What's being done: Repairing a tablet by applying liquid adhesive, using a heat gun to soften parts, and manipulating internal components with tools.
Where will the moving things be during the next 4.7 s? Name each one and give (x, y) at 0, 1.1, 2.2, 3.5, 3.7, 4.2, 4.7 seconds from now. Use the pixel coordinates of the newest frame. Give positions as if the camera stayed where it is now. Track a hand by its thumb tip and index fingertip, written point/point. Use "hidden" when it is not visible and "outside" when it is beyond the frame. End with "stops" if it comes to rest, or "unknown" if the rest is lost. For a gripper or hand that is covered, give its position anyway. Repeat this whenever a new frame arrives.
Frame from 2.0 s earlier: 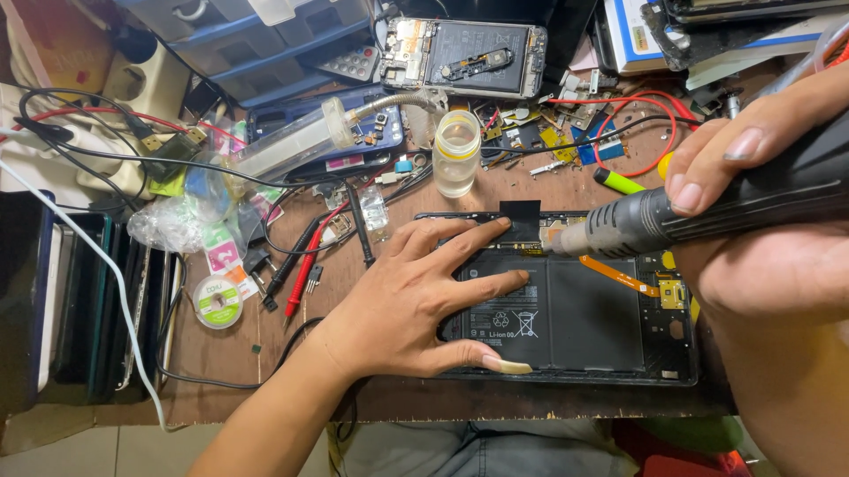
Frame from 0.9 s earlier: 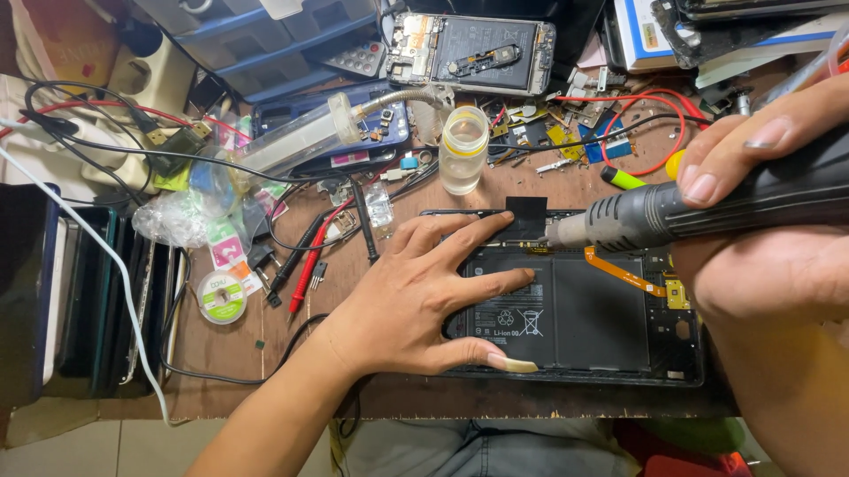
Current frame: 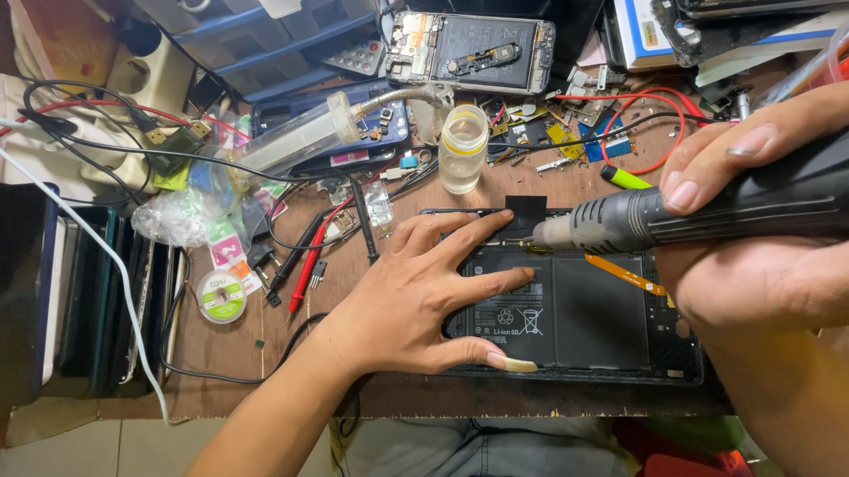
black hot air gun: (707, 208) (720, 204) (721, 208) (704, 213) (714, 209) (741, 195) (746, 194)
right hand: outside/(760, 155) outside/(761, 151) outside/(773, 160) outside/(755, 165) outside/(762, 165) outside/(789, 131) outside/(799, 133)

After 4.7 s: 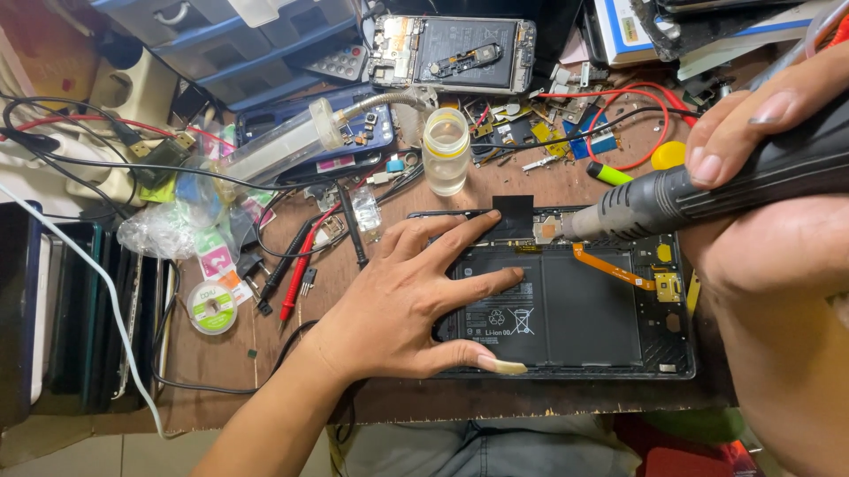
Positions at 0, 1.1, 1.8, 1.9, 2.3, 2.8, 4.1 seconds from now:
black hot air gun: (724, 187) (697, 204) (679, 206) (689, 203) (702, 195) (698, 202) (712, 193)
right hand: outside/(776, 125) outside/(743, 148) (845, 239)/(708, 152) (839, 209)/(724, 153) (844, 215)/(740, 146) outside/(740, 148) outside/(762, 141)

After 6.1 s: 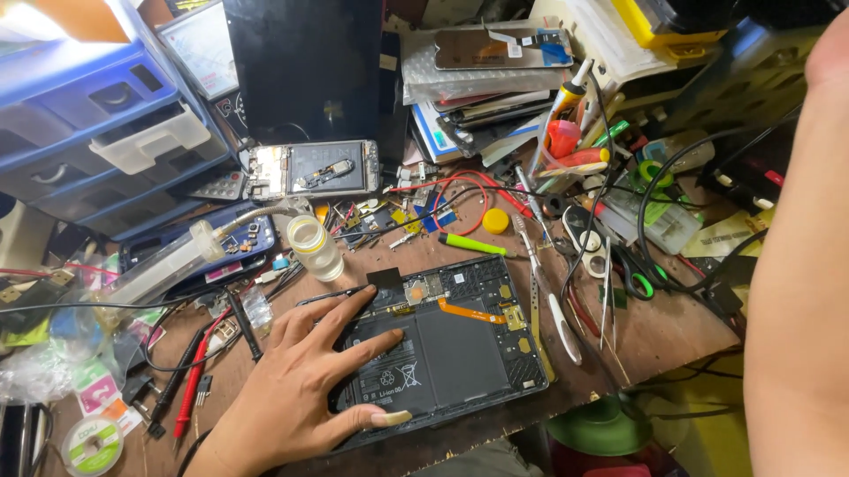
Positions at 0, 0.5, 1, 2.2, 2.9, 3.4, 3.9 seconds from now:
white toothbrush: (553, 305) (553, 305) (553, 305) (475, 298) (377, 371) (397, 317) (383, 322)
left hand: (389, 409)/(401, 335) (393, 406)/(404, 330) (392, 405)/(404, 331) (389, 414)/(400, 335) (365, 368)/(368, 351) (385, 380)/(360, 330) (386, 383)/(361, 331)

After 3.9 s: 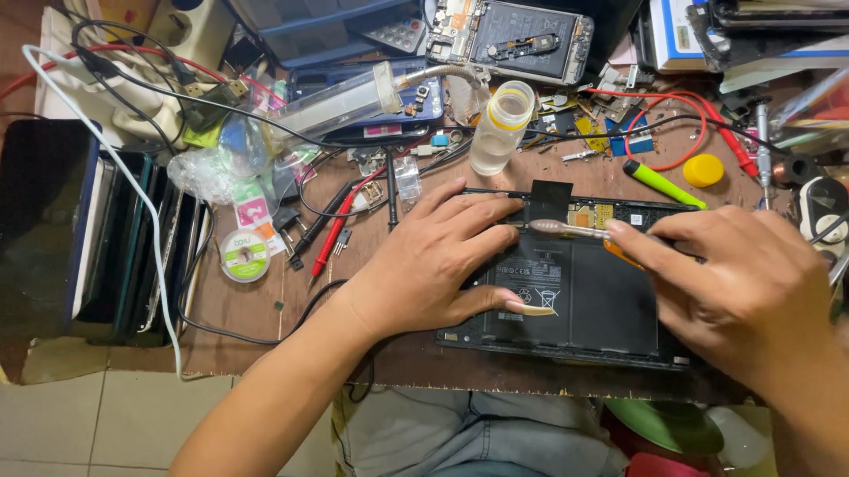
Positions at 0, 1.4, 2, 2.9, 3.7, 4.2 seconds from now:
white toothbrush: (608, 236) (764, 215) outside (803, 271) stops
yellow bottle cap: (702, 170) (702, 170) (702, 170) (702, 170) (704, 161) (601, 106)
left hand: (522, 303)/(508, 240) (527, 297)/(505, 248) (527, 276)/(497, 251) (443, 210)/(459, 163) (537, 167)/(485, 65) (517, 147)/(488, 75)
right hand: (675, 247)/(620, 230) (734, 233)/(728, 209) outside (763, 242)/(767, 218) (713, 179)/(693, 144) (608, 128)/(588, 97)

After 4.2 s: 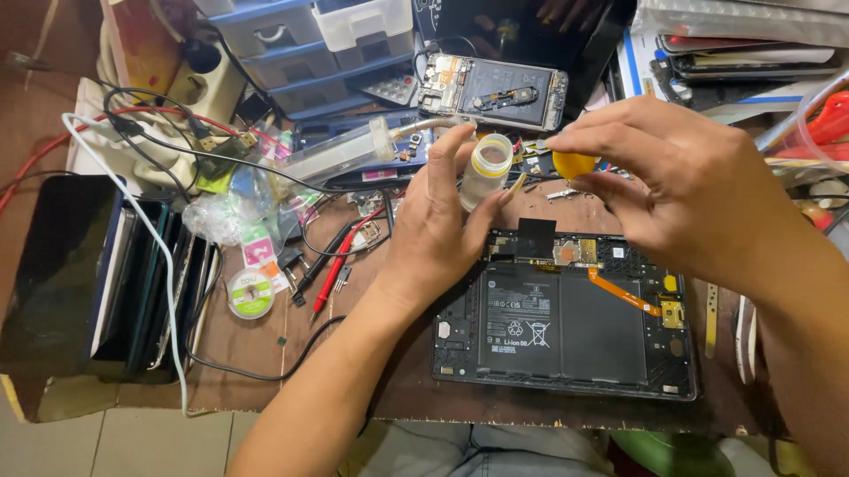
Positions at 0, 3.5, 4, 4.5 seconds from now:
yellow bottle cap: (573, 162) (593, 206) stops
tablet display panel with orange flex cable: hidden hidden (717, 380) (587, 364)
left hand: (503, 194)/(473, 132) (474, 249)/(439, 133) (453, 470)/(509, 347) (509, 377)/(529, 341)

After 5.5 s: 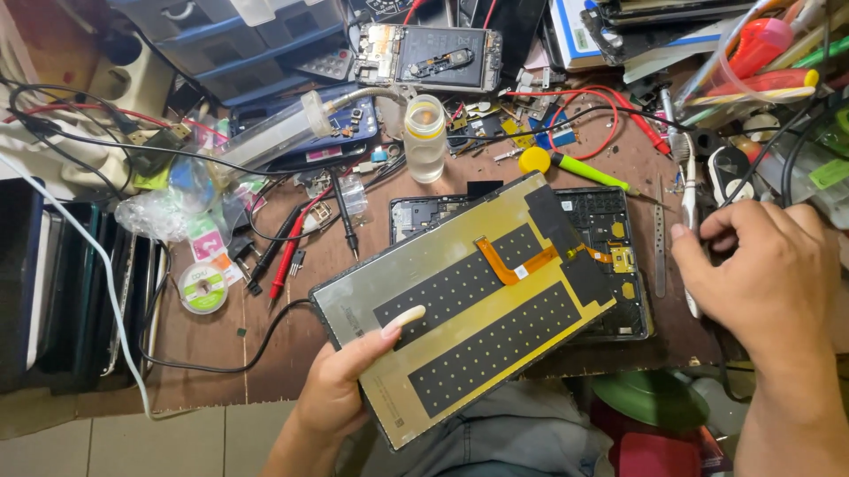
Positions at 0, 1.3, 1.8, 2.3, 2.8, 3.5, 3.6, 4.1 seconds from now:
white toothbrush: (690, 212) (495, 60) (442, 106) (455, 92) (586, 46) (682, 193) (687, 196) (677, 212)
tablet display panel with orange flex cable: (464, 305) (475, 301) (474, 301) (474, 302) (471, 304) (468, 295) (466, 294) (469, 274)
left hand: (391, 331)/(420, 309) (411, 323)/(441, 304) (411, 324)/(439, 303) (411, 326)/(439, 301) (406, 323)/(434, 301) (398, 283)/(380, 241) (399, 285)/(365, 248) (391, 279)/(337, 227)
right hand: (688, 230)/(713, 242) (507, 36)/(491, 41) (464, 47)/(482, 76) (498, 59)/(466, 59) (676, 32)/outside (712, 192)/(706, 181) (715, 197)/(708, 185) (699, 211)/(700, 201)

